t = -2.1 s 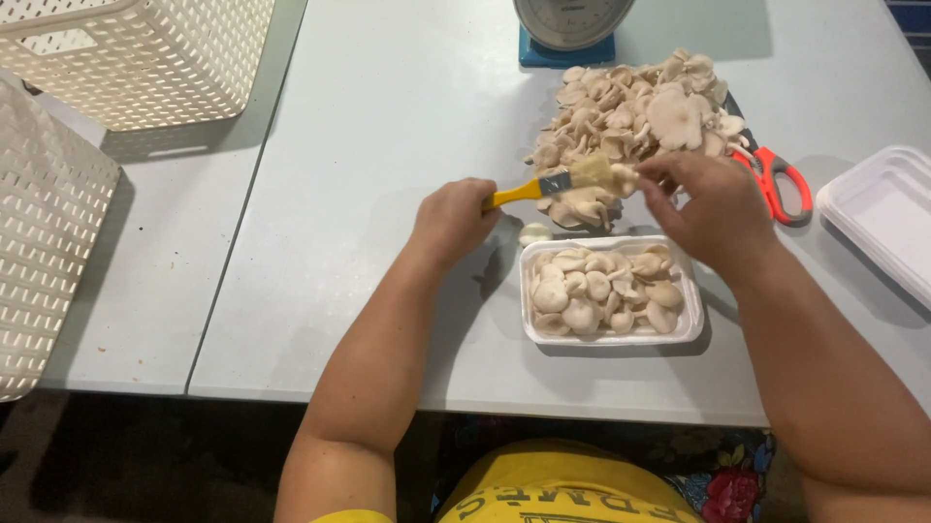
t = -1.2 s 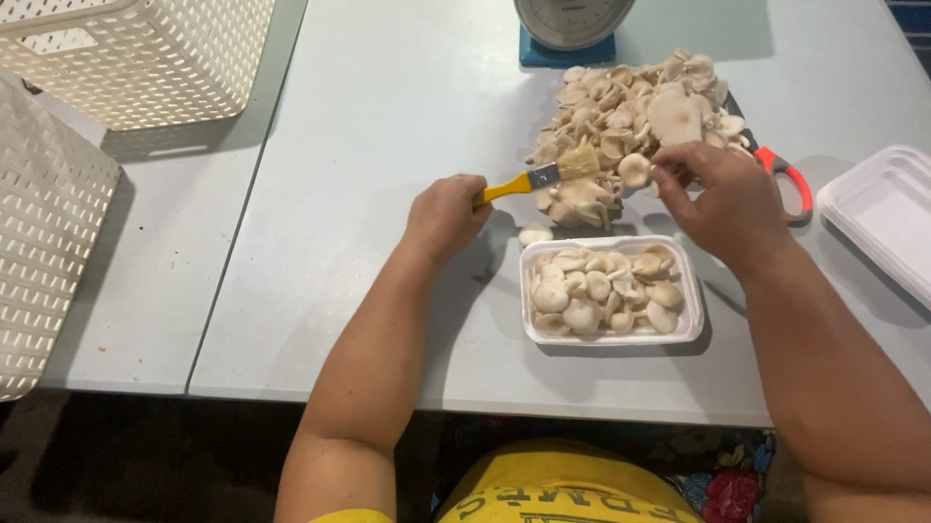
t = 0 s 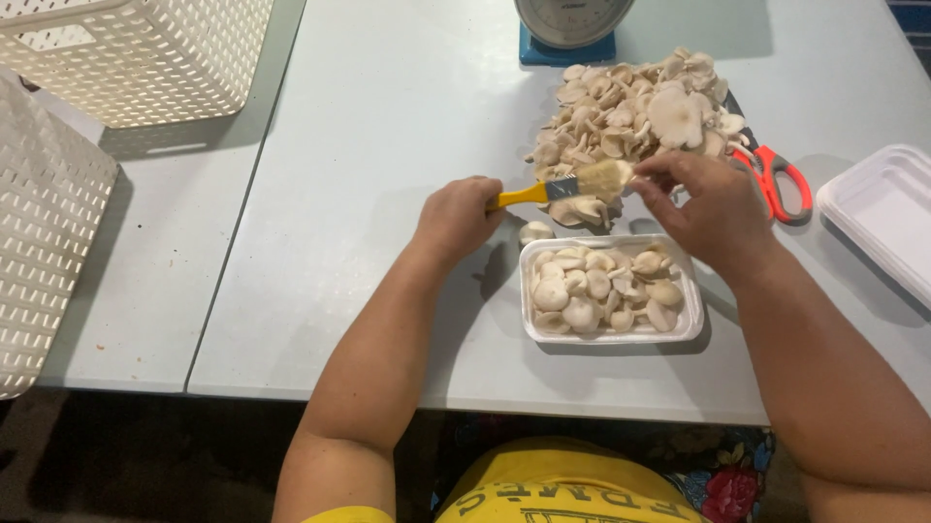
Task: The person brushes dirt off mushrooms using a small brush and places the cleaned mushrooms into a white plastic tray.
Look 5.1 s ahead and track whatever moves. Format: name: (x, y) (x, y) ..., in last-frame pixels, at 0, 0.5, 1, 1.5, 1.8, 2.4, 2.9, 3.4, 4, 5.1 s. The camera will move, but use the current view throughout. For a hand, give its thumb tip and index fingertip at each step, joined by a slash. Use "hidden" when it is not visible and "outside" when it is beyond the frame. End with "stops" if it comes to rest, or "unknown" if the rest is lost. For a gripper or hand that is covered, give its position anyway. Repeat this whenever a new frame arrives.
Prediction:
yellow-handled brush: (557, 189) (565, 199) (531, 170) (544, 180) (559, 187) (547, 176) (544, 175) (568, 198) (563, 200) (536, 179)
round-capped oyster mushroom: (623, 174) (614, 178) (632, 164) (623, 172) (628, 172) (633, 166) (640, 162) (618, 182) (616, 187) (611, 191)
left hand: (495, 210)/(486, 215) (502, 216)/(496, 222) (467, 201)/(459, 206) (482, 205)/(474, 213) (495, 210)/(490, 213) (484, 202)/(480, 208) (479, 203)/(473, 208) (507, 216)/(498, 221) (499, 222)/(506, 215) (473, 208)/(465, 214)
right hand: (635, 185)/(640, 173) (634, 189)/(635, 175) (650, 174)/(658, 164) (639, 186)/(646, 172) (645, 186)/(650, 169) (652, 177)/(658, 164) (659, 172)/(665, 161) (637, 192)/(637, 177) (621, 199)/(624, 188) (638, 202)/(636, 186)

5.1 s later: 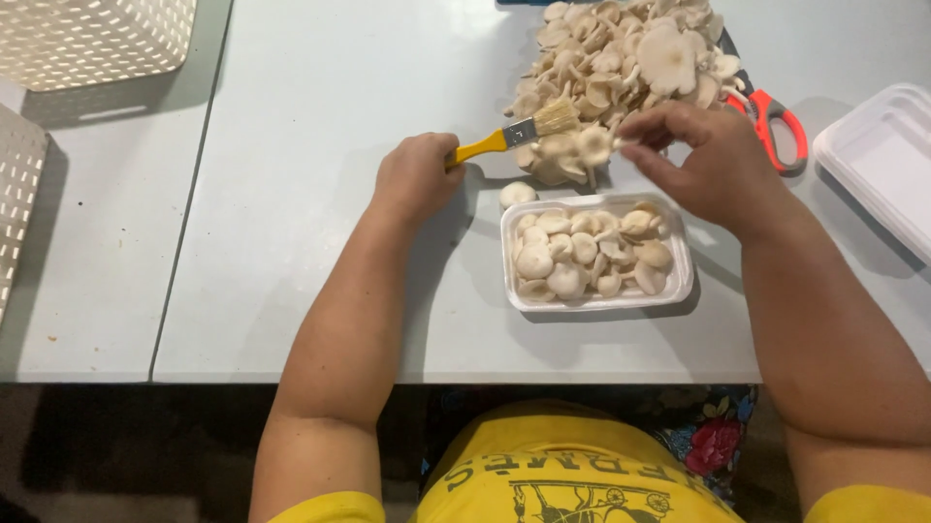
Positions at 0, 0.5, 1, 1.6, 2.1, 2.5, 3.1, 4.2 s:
round-capped oyster mushroom: (595, 144) (558, 228) (557, 228) (561, 228) (614, 206) (640, 267) (619, 283) (619, 287)
right hand: (625, 155)/(622, 138) (595, 229)/(586, 221) (591, 243)/(578, 233) (605, 233)/(584, 223) (655, 197)/(639, 193) (677, 241)/(659, 245) (653, 261)/(630, 272) (682, 131)/(671, 124)

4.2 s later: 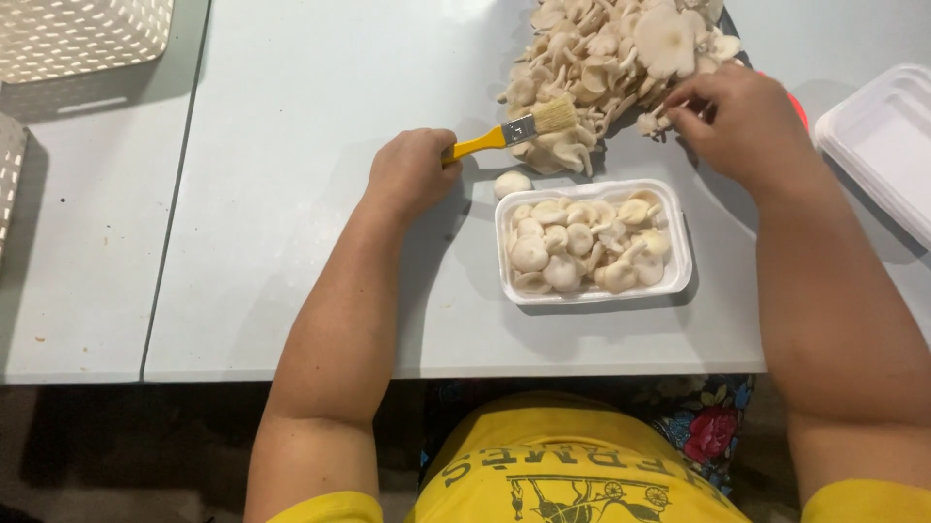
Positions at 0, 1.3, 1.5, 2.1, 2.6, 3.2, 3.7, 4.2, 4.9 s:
yellow-handled brush: (514, 131) (540, 146) (542, 151) (540, 143) (518, 126) (524, 129) (528, 136) (540, 145) (519, 135)
small oyster mushroom: (652, 123) (612, 125) (607, 132) (607, 128) (614, 122) (611, 124) (611, 126) (604, 136) (618, 243)
left hand: (446, 163)/(436, 171) (468, 173)/(476, 161) (470, 174)/(479, 161) (466, 164)/(471, 162) (446, 158)/(452, 156) (450, 158)/(456, 156) (450, 160)/(460, 153) (466, 163)/(462, 171) (448, 160)/(440, 170)
right hand: (679, 114)/(669, 108) (615, 146)/(624, 138) (608, 147)/(615, 143) (617, 134)/(617, 126) (633, 120)/(631, 109) (629, 129)/(631, 118) (632, 132)/(633, 121) (613, 142)/(618, 130) (634, 235)/(619, 235)

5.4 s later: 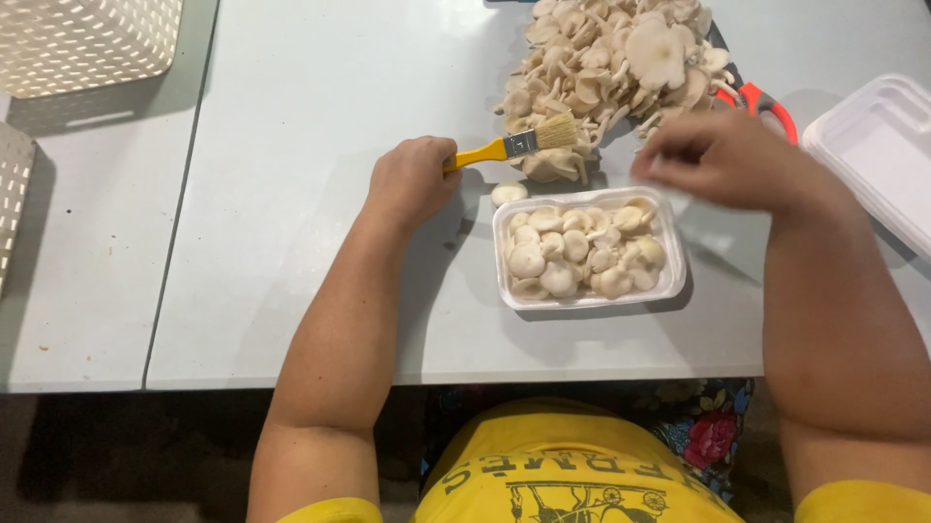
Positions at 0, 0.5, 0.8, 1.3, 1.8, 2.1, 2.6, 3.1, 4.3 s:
yellow-handled brush: (515, 144) (515, 145) (516, 145) (517, 146) (518, 147) (522, 149) (539, 151) (535, 141) (511, 124)
tiny oyster mushroom: (649, 140) (648, 141) (643, 145) (641, 138) (640, 121) (637, 121) (601, 134) (604, 136) (647, 161)
left hand: (446, 170)/(437, 180) (444, 172)/(438, 179) (446, 171)/(438, 181) (446, 173)/(440, 180) (446, 173)/(440, 181) (449, 174)/(445, 181) (466, 179)/(476, 164) (464, 170)/(462, 178) (441, 159)/(439, 168)
right hand: (653, 171)/(639, 177) (652, 147)/(646, 140) (645, 149)/(638, 149) (644, 137)/(639, 130) (643, 125)/(642, 123) (635, 114)/(640, 106) (611, 138)/(615, 123) (617, 131)/(618, 124) (656, 149)/(649, 140)

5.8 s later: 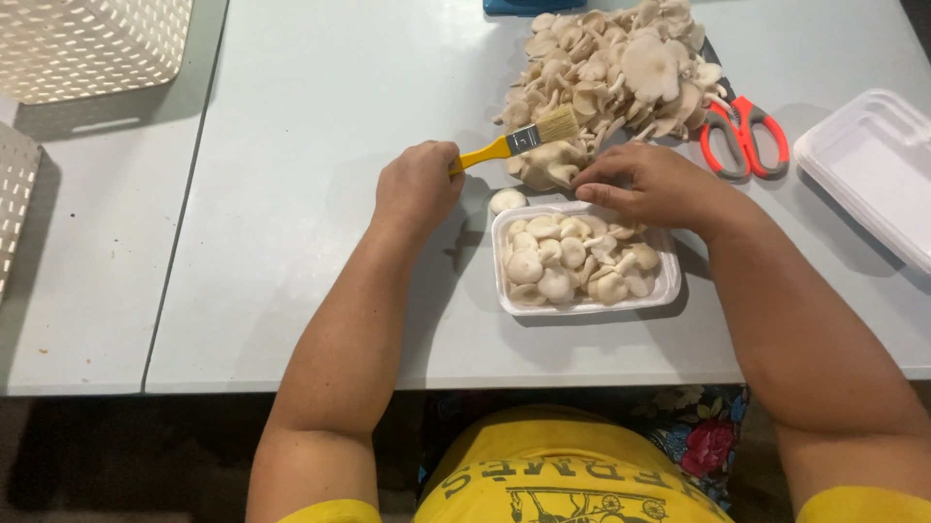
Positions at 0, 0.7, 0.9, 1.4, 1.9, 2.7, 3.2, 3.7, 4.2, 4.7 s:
yellow-handled brush: (518, 141) (517, 141) (519, 143) (537, 151) (540, 153) (536, 154) (540, 163) (527, 161) (532, 167) (523, 168)
pale stemmed oyster mushroom: (564, 176) (575, 158) (575, 158) (603, 138) (604, 139) (598, 141) (597, 143) (594, 143) (588, 146) (579, 142)
left hand: (450, 177)/(453, 167) (449, 177)/(454, 168) (450, 177)/(453, 171) (467, 177)/(464, 185) (467, 177)/(461, 187) (465, 182)/(468, 181) stops
right hand: (577, 196)/(575, 189) (601, 159)/(598, 142) (597, 165)/(593, 142) (616, 138)/(627, 132) (619, 135)/(632, 128) (609, 144)/(605, 127) (607, 147)/(603, 131) (608, 151)/(605, 132) (599, 147)/(592, 136) (591, 145)/(589, 135)

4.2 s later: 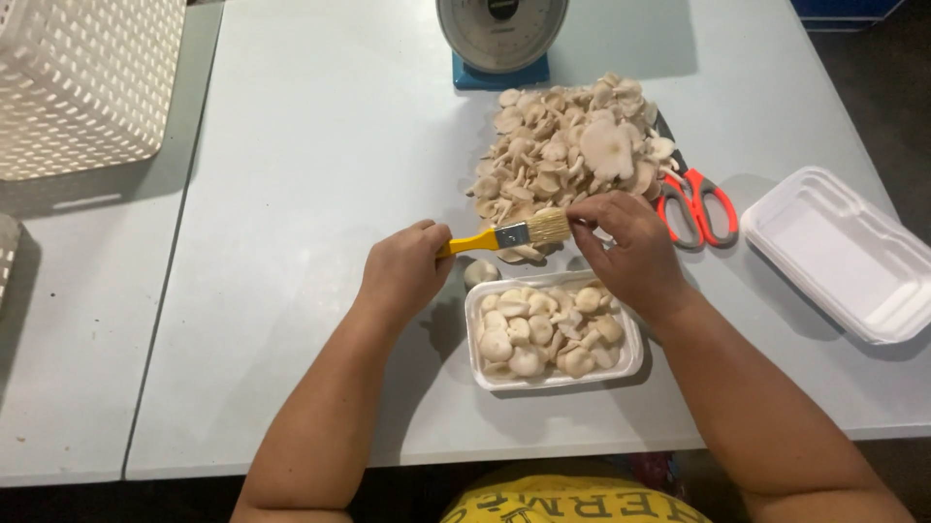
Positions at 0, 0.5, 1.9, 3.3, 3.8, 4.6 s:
yellow-handled brush: (506, 235) (497, 236) (486, 228) (508, 227) (485, 216) (497, 226)
left hand: (441, 253)/(444, 252) (439, 256)/(442, 254) (431, 261)/(426, 258) (440, 252)/(442, 253) (420, 244)/(412, 253) (435, 253)/(436, 248)
right hand: (569, 222)/(561, 213) (561, 222)/(558, 213) (570, 221)/(567, 213) (577, 222)/(572, 214) (590, 221)/(590, 211) (585, 224)/(578, 217)

